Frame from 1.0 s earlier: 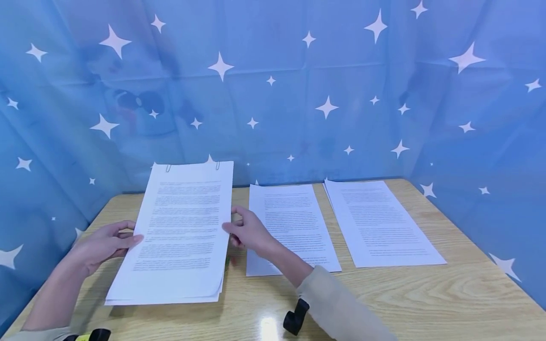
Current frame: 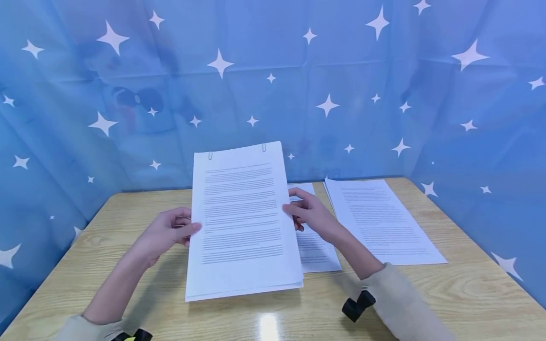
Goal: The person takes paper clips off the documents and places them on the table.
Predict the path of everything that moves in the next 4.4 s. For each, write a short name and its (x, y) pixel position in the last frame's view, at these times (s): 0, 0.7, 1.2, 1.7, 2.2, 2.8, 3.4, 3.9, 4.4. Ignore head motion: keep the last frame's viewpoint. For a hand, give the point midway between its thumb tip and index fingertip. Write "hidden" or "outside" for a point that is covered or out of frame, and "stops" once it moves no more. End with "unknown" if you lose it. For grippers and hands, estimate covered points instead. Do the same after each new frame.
stack of printed white pages: (242, 218) (275, 215) (289, 216) (291, 219) (287, 232) (282, 244) stops
green paper clip: (210, 156) (240, 146) (256, 147) (257, 151) (247, 165) (240, 185) (238, 195) (236, 194) (217, 182)
green paper clip: (264, 148) (299, 143) (315, 146) (319, 150) (312, 159) (308, 174) stops
left hand: (206, 224) (240, 224) (253, 224) (254, 221) (248, 198) (240, 186) (243, 194) (238, 193) (221, 182)
right hand: (287, 203) (323, 201) (334, 200) (335, 208) (329, 214) (323, 222) stops

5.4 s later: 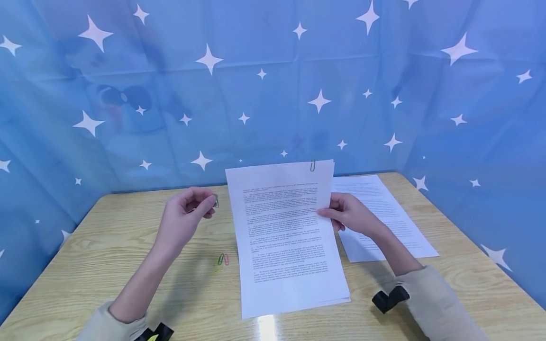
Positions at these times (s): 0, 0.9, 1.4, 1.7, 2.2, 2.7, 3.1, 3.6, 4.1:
green paper clip: (216, 201) (222, 239) (225, 255) (226, 263) (231, 268) stops
left hand: (221, 199) (228, 238) (230, 252) (232, 261) (232, 260) (230, 242) (237, 230) (248, 213) (267, 198)

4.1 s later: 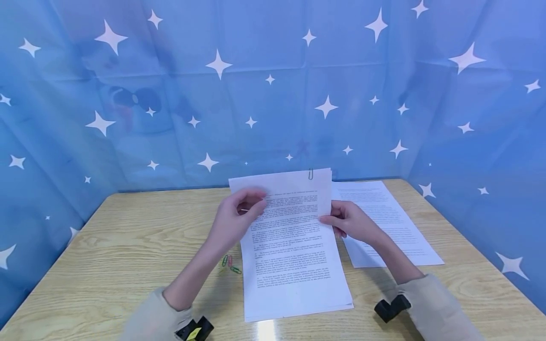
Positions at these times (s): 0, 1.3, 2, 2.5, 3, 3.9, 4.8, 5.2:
green paper clip: (311, 174) (308, 177) (308, 184) (311, 188) (311, 187) (304, 187) (264, 209) (248, 222)
left hand: (273, 201) (313, 177) (314, 182) (318, 183) (318, 182) (311, 185) (271, 208) (254, 221)

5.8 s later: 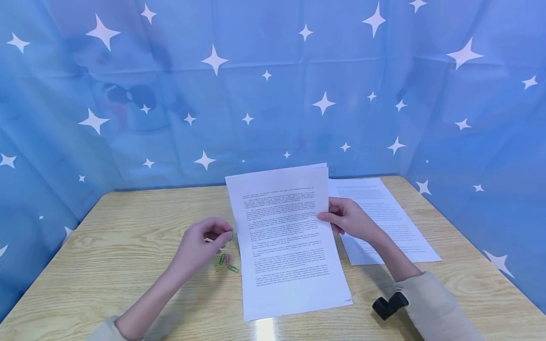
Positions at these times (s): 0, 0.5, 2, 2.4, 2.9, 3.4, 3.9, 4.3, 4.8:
stack of printed white pages: (286, 235) (285, 235) (285, 234) (287, 233) (288, 229) (289, 223) (277, 219) (255, 214) (232, 211)
green paper clip: (232, 237) (226, 251) (225, 274) stops
left hand: (237, 235) (232, 248) (232, 234) (243, 220) (252, 215) (252, 220) (240, 210) (220, 205) (196, 198)
right hand: (324, 216) (324, 217) (325, 217) (326, 215) (328, 212) (332, 210) (326, 207) (305, 209) (282, 209)

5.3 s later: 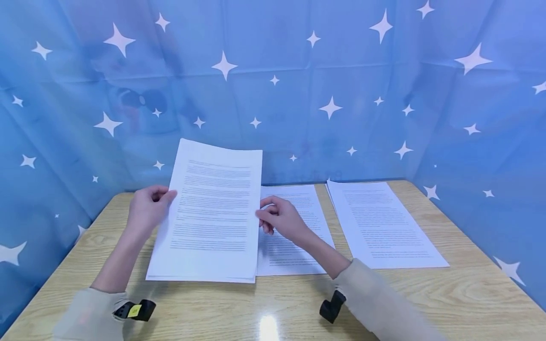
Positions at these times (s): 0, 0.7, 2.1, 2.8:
stack of printed white pages: (212, 208) (184, 212) (170, 231) (170, 233)
left hand: (179, 191) (153, 195) (142, 222) (140, 227)
right hand: (264, 212) (233, 216) (216, 230) (217, 230)

